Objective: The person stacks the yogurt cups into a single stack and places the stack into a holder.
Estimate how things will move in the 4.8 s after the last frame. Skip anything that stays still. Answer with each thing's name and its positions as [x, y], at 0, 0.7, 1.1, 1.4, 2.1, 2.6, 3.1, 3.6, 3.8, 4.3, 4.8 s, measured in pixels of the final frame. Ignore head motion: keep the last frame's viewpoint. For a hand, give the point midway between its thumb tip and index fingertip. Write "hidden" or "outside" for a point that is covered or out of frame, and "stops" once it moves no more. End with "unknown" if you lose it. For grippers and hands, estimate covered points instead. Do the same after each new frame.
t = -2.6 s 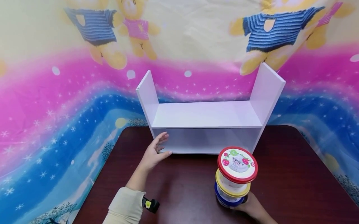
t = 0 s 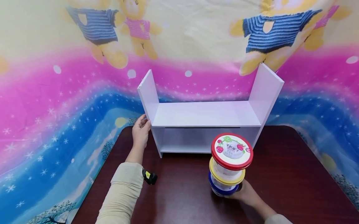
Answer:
stack of three yogurt cups with red, yellow and blue lids: [228, 169] [226, 162] [226, 156] [225, 152] [222, 138] [221, 128] [218, 117] [218, 104] [217, 100] [217, 93] [213, 90]
right hand: [228, 184] [226, 179] [224, 174] [224, 170] [222, 158] [221, 148] [218, 138] [217, 127] [217, 123] [217, 117] [214, 113]

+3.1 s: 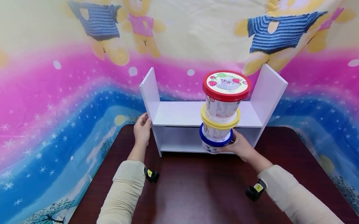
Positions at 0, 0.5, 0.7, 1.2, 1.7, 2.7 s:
stack of three yogurt cups with red, yellow and blue lids: [221, 117] [220, 104] [220, 100] [220, 93] [216, 89] [211, 85]
right hand: [220, 138] [219, 127] [219, 123] [220, 117] [217, 112] [213, 107]

